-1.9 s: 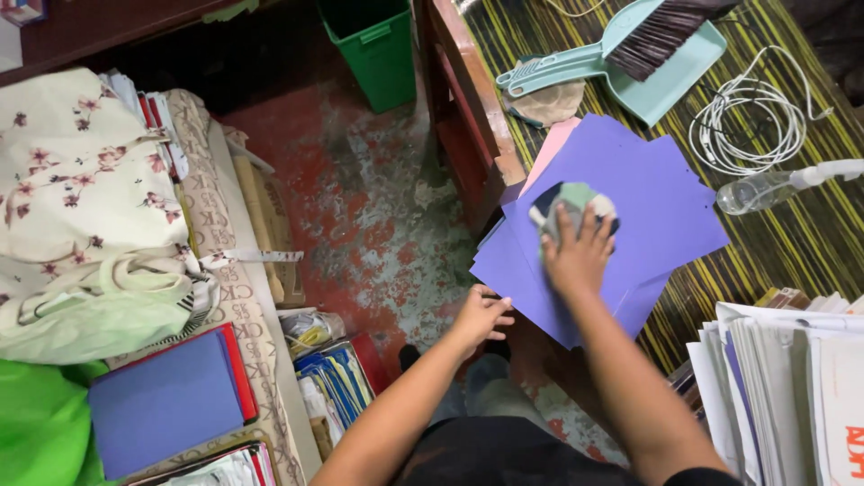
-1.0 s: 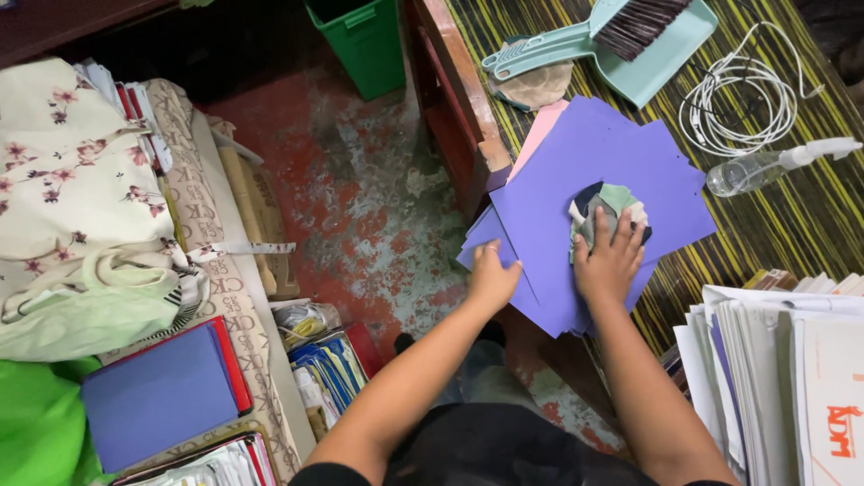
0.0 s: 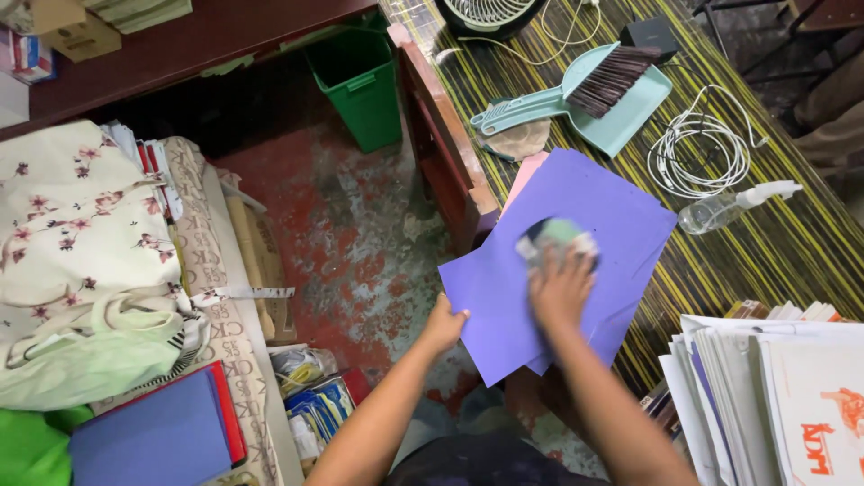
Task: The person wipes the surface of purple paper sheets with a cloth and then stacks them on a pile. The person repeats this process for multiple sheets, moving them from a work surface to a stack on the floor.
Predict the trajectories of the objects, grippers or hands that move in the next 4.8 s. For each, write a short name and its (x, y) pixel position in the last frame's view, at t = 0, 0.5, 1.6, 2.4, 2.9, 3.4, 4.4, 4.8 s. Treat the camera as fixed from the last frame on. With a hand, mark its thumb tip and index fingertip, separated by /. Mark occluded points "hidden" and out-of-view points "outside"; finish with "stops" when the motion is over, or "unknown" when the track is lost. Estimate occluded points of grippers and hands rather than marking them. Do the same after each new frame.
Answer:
round patchwork cloth: (558, 246) (587, 234) (568, 276) (592, 257) (590, 293) (612, 305) hidden hidden
purple paper sheet: (540, 278) (524, 287) (539, 292) (539, 292) (536, 298) (458, 332) (143, 455) outside
left hand: (471, 314)/(456, 299) (455, 302)/(435, 281) (462, 309)/(441, 271) (461, 308)/(443, 270) (456, 310)/(444, 278) (365, 356)/(359, 334) outside outside
right hand: (535, 273)/(547, 248) (560, 259)/(575, 229) (592, 272)/(622, 247) (568, 258)/(587, 236) (563, 303)/(577, 281) (581, 297)/(606, 279) (218, 456)/(221, 454) (112, 481)/(104, 467)

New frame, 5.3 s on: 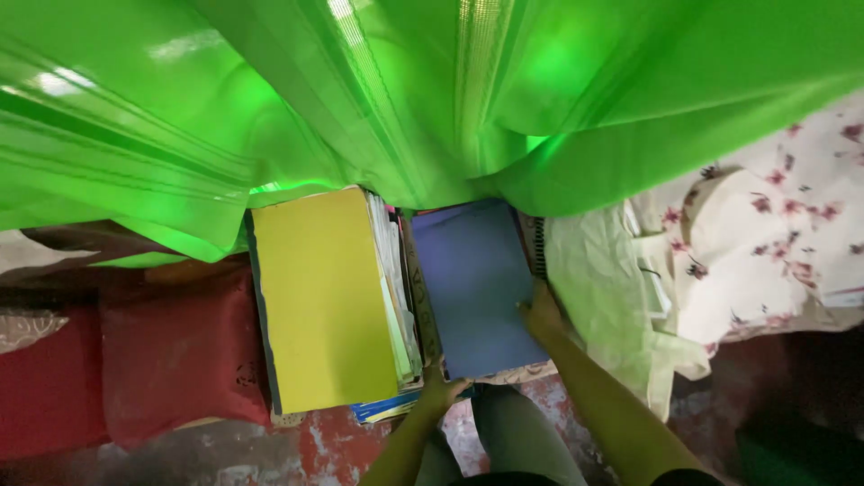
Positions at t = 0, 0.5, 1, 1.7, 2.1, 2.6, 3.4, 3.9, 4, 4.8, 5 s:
purple paper sheet: (479, 288) (472, 285) (525, 230) stops
left hand: (467, 380)/(455, 353) (458, 361)/(448, 343) (477, 387)/(474, 369) outside outside outside outside outside outside outside outside
right hand: (523, 305)/(534, 277) (518, 318)/(530, 286) (538, 468)/(547, 447) outside outside outside outside outside outside outside outside

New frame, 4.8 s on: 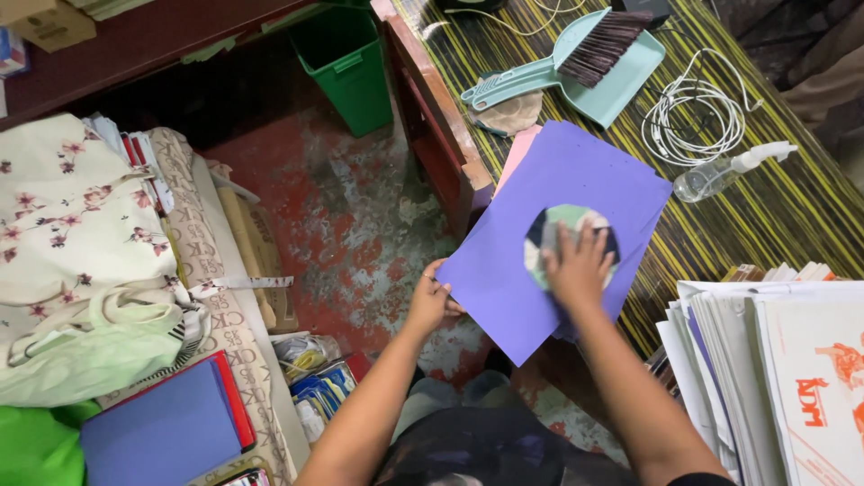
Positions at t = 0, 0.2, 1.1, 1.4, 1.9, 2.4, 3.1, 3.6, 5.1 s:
round patchwork cloth: (571, 246) (520, 280) (596, 226) (594, 256) hidden hidden hidden hidden (524, 254)
purple paper sheet: (548, 246) (550, 242) (478, 309) (342, 370) outside outside outside (131, 404) (131, 404)
purple paper sheet: hidden hidden (554, 235) (554, 235) (554, 235) hidden hidden hidden (509, 249)
left hand: (447, 284)/(443, 260) (448, 284)/(444, 260) (382, 344)/(382, 320) (296, 434)/(280, 419) outside outside outside outside (413, 284)/(401, 268)
right hand: (545, 254)/(562, 232) (496, 298)/(496, 269) (572, 221)/(599, 204) (517, 313)/(516, 290) (244, 459)/(240, 455) (194, 459)/(177, 458) (216, 452)/(185, 447) (279, 408)/(263, 395) (509, 279)/(528, 248)

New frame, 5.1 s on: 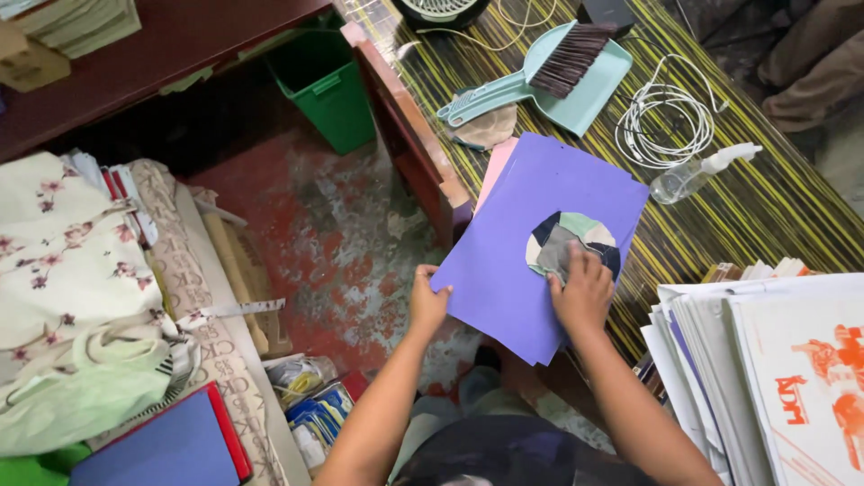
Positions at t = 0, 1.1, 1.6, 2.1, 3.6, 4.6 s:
round patchwork cloth: (572, 248) (576, 240) (568, 201) (513, 226) (528, 260) (493, 274)
purple paper sheet: (540, 247) (549, 241) (542, 241) (549, 243) (552, 229) (556, 235)
left hand: (451, 287)/(437, 272) (455, 289)/(451, 273) (454, 295)/(447, 273) (463, 292)/(457, 260) (461, 286)/(457, 254) (454, 298)/(457, 267)
right hand: (552, 276)/(572, 242) (545, 245)/(570, 217) (539, 205)/(558, 180) (489, 249)/(488, 222) (509, 279)/(505, 252) (472, 308)/(469, 271)

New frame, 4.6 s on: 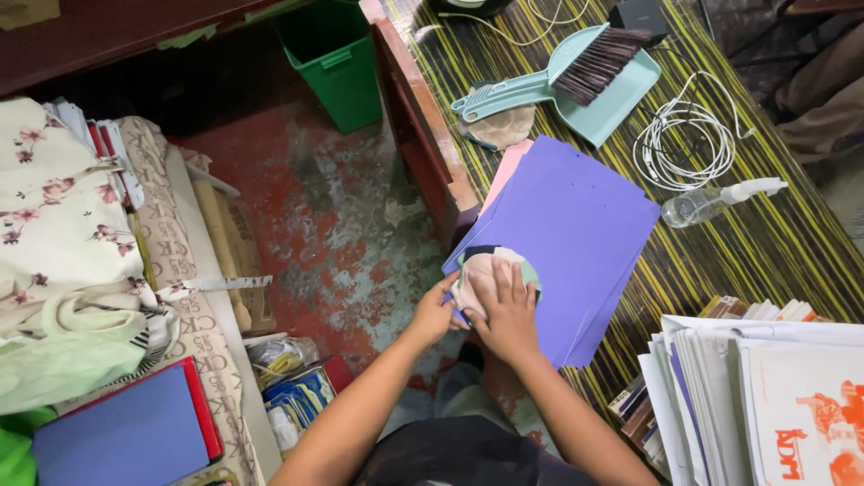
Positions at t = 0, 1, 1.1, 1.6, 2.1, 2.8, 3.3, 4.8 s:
round patchwork cloth: (495, 282) (613, 229) (603, 241) (566, 266) stops
purple paper sheet: (558, 248) (515, 255) (500, 229) (274, 256) (147, 435) outside outside (119, 416)
left hand: (451, 302)/(456, 271) (390, 349)/(412, 306) (370, 340)/(379, 304) (151, 450)/(117, 427) outside outside outside (316, 392)/(315, 384)
right hand: (468, 314)/(470, 277) (605, 217)/(631, 212) (596, 241)/(596, 231) (305, 375)/(300, 350) outside/(70, 481) outside outside (505, 307)/(516, 294)

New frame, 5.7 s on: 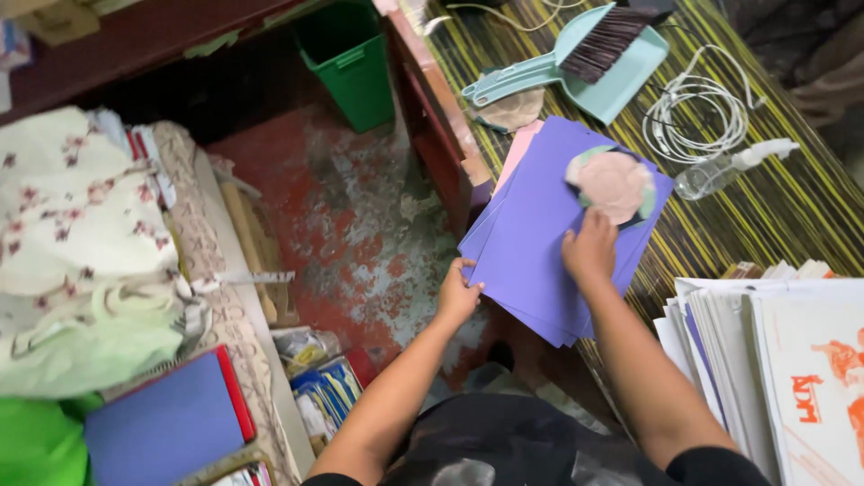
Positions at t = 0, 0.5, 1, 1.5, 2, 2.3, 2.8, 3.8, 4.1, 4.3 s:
round patchwork cloth: (612, 185) (531, 242) (529, 252) (581, 189) (600, 211) (557, 223) (580, 189) (511, 272) (595, 206) (553, 240)
purple paper sheet: (567, 227) (565, 221) (567, 222) (558, 231) (557, 225) (556, 223) (550, 232) (554, 228) (550, 236) (547, 236)
left hand: (479, 287)/(472, 268) (467, 280)/(467, 263) (471, 279)/(469, 259) (464, 279)/(466, 251) (461, 276)/(466, 247) (461, 277)/(465, 247) (454, 278)/(458, 249) (452, 278)/(456, 252) stops
right hand: (570, 235)/(592, 212) (505, 273)/(500, 243) (507, 274)/(506, 248) (547, 204)/(560, 173) (570, 220)/(588, 196) (523, 231)/(548, 200) (548, 201)/(561, 176) (483, 293)/(481, 262) (563, 204)/(585, 179) (524, 245)/(536, 218)

